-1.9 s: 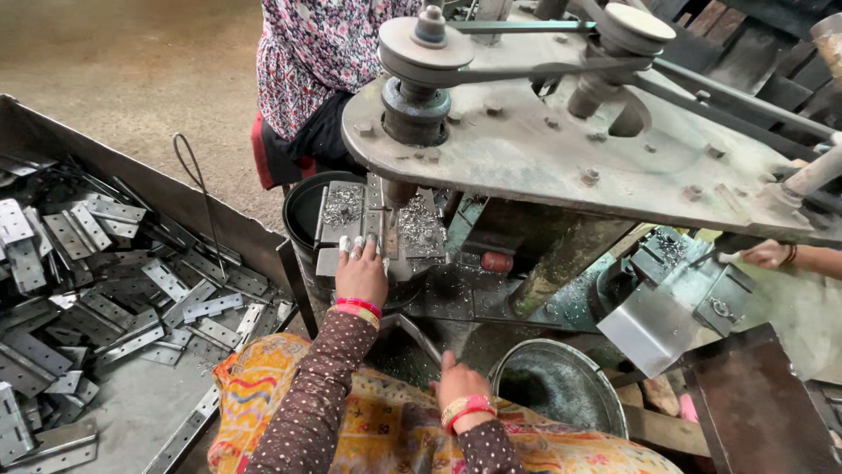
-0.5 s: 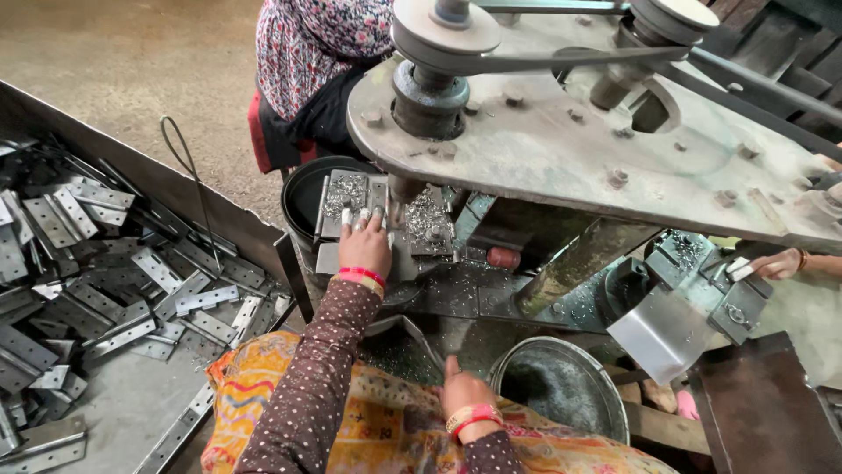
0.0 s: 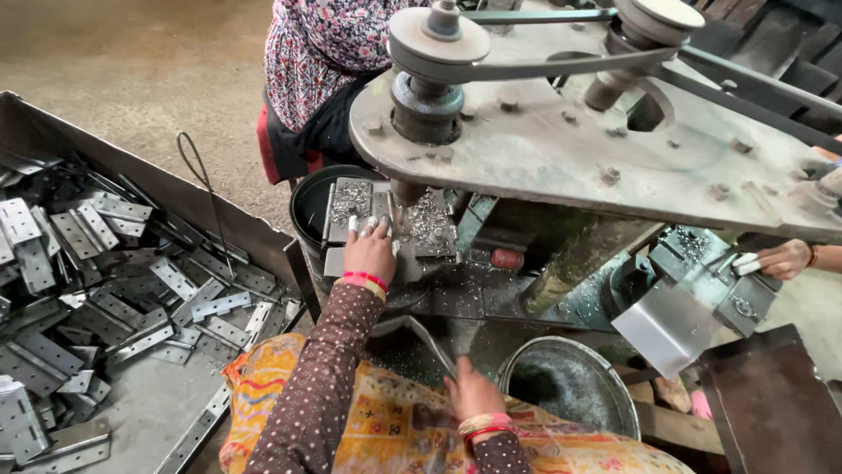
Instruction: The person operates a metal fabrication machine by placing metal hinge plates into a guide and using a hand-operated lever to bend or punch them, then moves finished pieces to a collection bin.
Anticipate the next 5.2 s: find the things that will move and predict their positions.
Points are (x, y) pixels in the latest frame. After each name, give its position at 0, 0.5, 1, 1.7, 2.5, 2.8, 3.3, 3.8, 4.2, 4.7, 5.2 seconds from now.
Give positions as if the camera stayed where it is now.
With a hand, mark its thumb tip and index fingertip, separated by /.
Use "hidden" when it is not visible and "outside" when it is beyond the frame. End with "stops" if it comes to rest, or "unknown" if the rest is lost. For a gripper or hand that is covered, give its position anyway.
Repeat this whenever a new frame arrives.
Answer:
rust-tinted metal hinge: (384, 208) (414, 283) (380, 252) (385, 246) (386, 236) (384, 234) (388, 224) (390, 215) (391, 207) (384, 197) (384, 197)
left hand: (386, 250)/(388, 244) (394, 295)/(394, 285) (381, 272)/(376, 250) (387, 275)/(381, 258) (386, 262)/(381, 253) (385, 263)/(381, 255) (388, 251)/(386, 249) (388, 243)/(388, 240) (389, 248)/(389, 247) (380, 265)/(381, 255) outside
right hand: (446, 382)/(462, 370) (441, 365)/(458, 357) (443, 366)/(458, 354) (444, 366)/(458, 356) (457, 402)/(456, 379) (448, 401)/(463, 384) (453, 395)/(458, 381) (447, 397)/(461, 384) (448, 386)/(467, 368) (442, 388)/(461, 382) (443, 353)/(456, 339)

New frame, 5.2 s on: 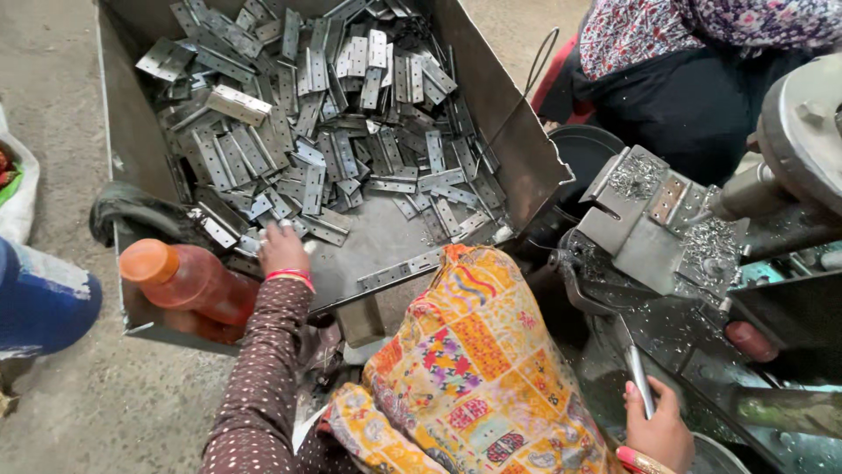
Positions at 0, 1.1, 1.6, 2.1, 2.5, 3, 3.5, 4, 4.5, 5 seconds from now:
bent metal lever handle: (635, 365) (643, 358) (635, 357) (630, 362) (632, 363) (593, 366) (594, 366) (614, 364) (602, 367) (600, 370)
steel hinge plate: hidden (341, 186) (592, 206) (666, 259) (673, 245) (678, 241) (683, 233) (683, 223) (688, 217) (689, 212)
left hand: (309, 244)/(288, 228) (327, 204)/(326, 201) (552, 229)/(572, 219) (638, 284)/(636, 272) (644, 273)/(637, 266) (645, 265)/(639, 259) (655, 256)/(653, 250) (652, 253)/(649, 252) (653, 251)/(650, 248) (662, 242)/(659, 240)
right hand: (629, 384)/(650, 383) (642, 387)/(657, 386) (632, 388)/(651, 388) (629, 389)/(643, 391) (626, 391)/(645, 390) (588, 425)/(607, 399) (586, 423)/(604, 407) (602, 414)/(629, 409) (584, 418)/(615, 414) (586, 414)/(608, 408)

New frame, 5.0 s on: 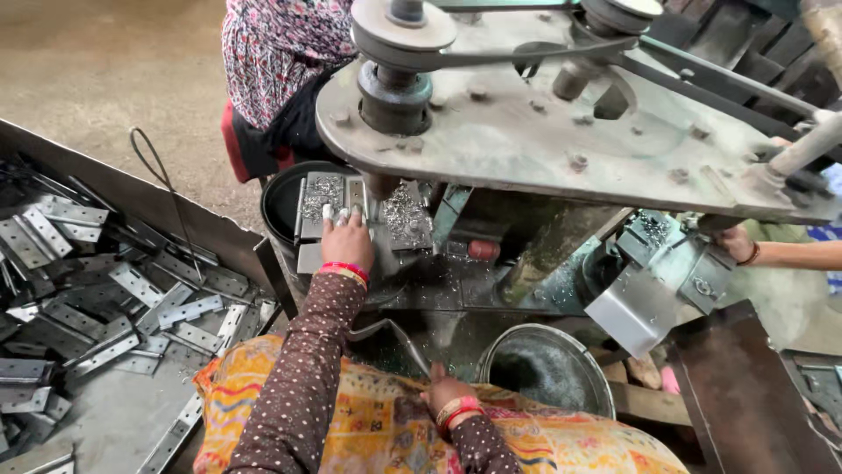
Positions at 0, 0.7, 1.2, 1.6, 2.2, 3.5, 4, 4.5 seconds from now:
bent metal lever handle: (410, 348) (410, 345) (413, 331) (414, 333) (414, 334) (405, 341) stops
steel hinge plate: (362, 200) (364, 200) (379, 265) (381, 251) (337, 243) (362, 233) (361, 228) (361, 217)
left hand: (363, 233)/(362, 232) (362, 236)/(363, 234) (372, 294)/(369, 276) (381, 258)/(362, 255) (340, 272)/(321, 258) (365, 263)/(357, 257) (361, 258)/(356, 250) (361, 249)/(357, 245)
right hand: (425, 389)/(435, 368) (432, 375)/(436, 366) (428, 361)/(444, 351) (426, 359)/(441, 350) (424, 361)/(440, 353) (423, 389)/(439, 365) (420, 382)/(438, 369) (421, 391)/(433, 364)

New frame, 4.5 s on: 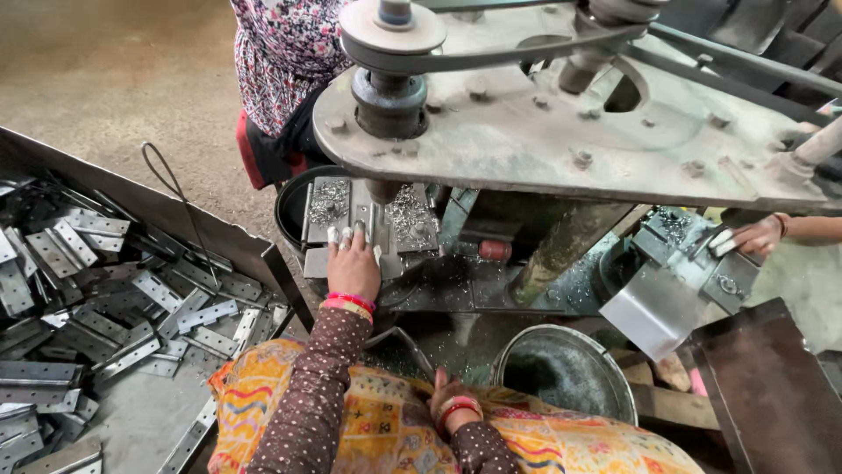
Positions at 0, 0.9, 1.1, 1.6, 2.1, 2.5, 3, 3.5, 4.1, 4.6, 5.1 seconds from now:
bent metal lever handle: (417, 350) (419, 346) (420, 352) (428, 323) (436, 320) (425, 323) (428, 325) (425, 323) (425, 327) (423, 332) (436, 334)
steel hinge plate: (370, 224) (370, 217) (371, 205) (375, 196) stops
steel hinge plate: hidden hidden hidden hidden hidden hidden hidden hidden outside (153, 449) (337, 281)
left hand: (371, 255)/(367, 251) (370, 257)/(370, 257) (375, 246)/(374, 247) (212, 341)/(193, 334) outside outside (139, 458)/(72, 472) (111, 445)/(116, 425) (105, 468)/outside (127, 452)/(122, 432) (345, 285)/(328, 276)
right hand: (433, 397)/(446, 370) (438, 390)/(453, 372) (443, 404)/(448, 374) (441, 346)/(452, 331) (447, 339)/(463, 334) (437, 342)/(449, 331) (438, 342)/(452, 332) (437, 342)/(450, 332) (437, 345)/(450, 335) (438, 353)/(449, 341) (443, 352)/(455, 341)

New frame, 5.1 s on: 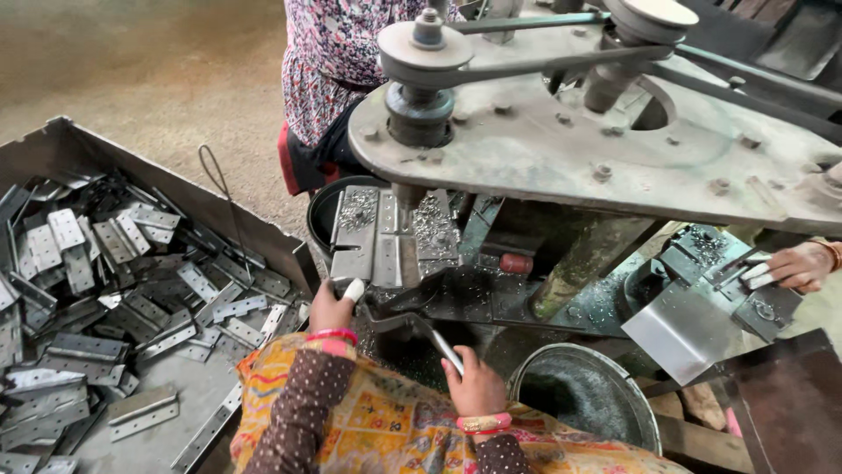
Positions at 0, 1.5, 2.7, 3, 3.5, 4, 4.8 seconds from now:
bent metal lever handle: (438, 341) (432, 360) (433, 360) (435, 344) (433, 356) (434, 367) (433, 341)
steel hinge plate: (345, 286) (386, 244) (386, 235) (389, 226) (384, 216) (386, 218) (389, 250)
left hand: (352, 290)/(337, 280) (386, 271)/(378, 263) (389, 259)/(381, 252) (387, 257)/(385, 250) (386, 256)/(384, 252) (387, 249)/(387, 246) (378, 253)/(371, 245)
right hand: (445, 359)/(458, 349) (456, 401)/(463, 394) (457, 406)/(464, 378) (449, 391)/(466, 371) (448, 408)/(462, 388) (449, 412)/(462, 395) (440, 365)/(456, 354)

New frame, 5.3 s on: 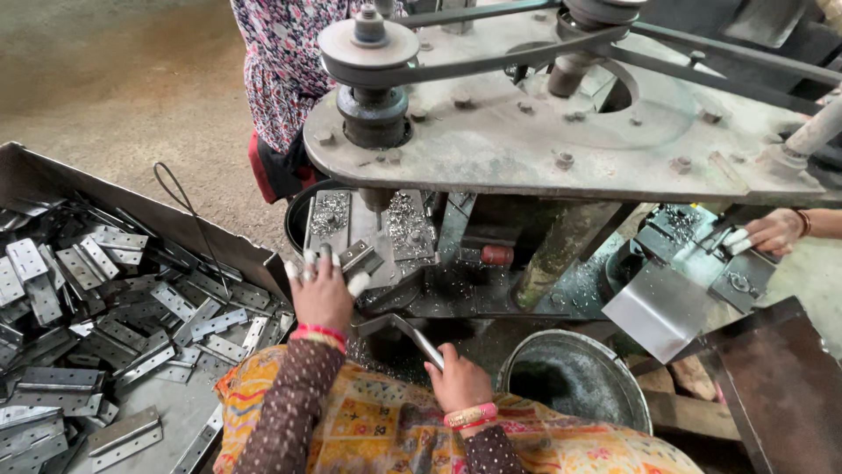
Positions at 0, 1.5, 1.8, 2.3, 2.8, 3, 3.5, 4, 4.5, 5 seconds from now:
bent metal lever handle: (420, 340) (420, 359) (423, 351) (422, 354) (422, 354) (431, 362) (422, 341) (418, 334) (411, 337) (420, 343)
steel hinge plate: (355, 261) (369, 238) (368, 234) (368, 224) (368, 213) stops
steel hinge plate: hidden hidden hidden hidden hidden hidden hidden outside (188, 322) (363, 266)
left hand: (358, 276)/(332, 263) (369, 263)/(367, 258) (366, 269)/(363, 261) (367, 259)/(365, 256) (372, 254)/(372, 251) (369, 274)/(371, 270) outside outside (192, 351)/(184, 341) (368, 293)/(356, 274)
right hand: (427, 362)/(444, 352) (444, 412)/(448, 381) (440, 391)/(457, 379) (443, 404)/(454, 392) (441, 393)/(451, 386) (439, 398)/(452, 390) (432, 367)/(446, 351) (430, 361)/(444, 347) (422, 363)/(436, 346) (429, 368)/(443, 353)

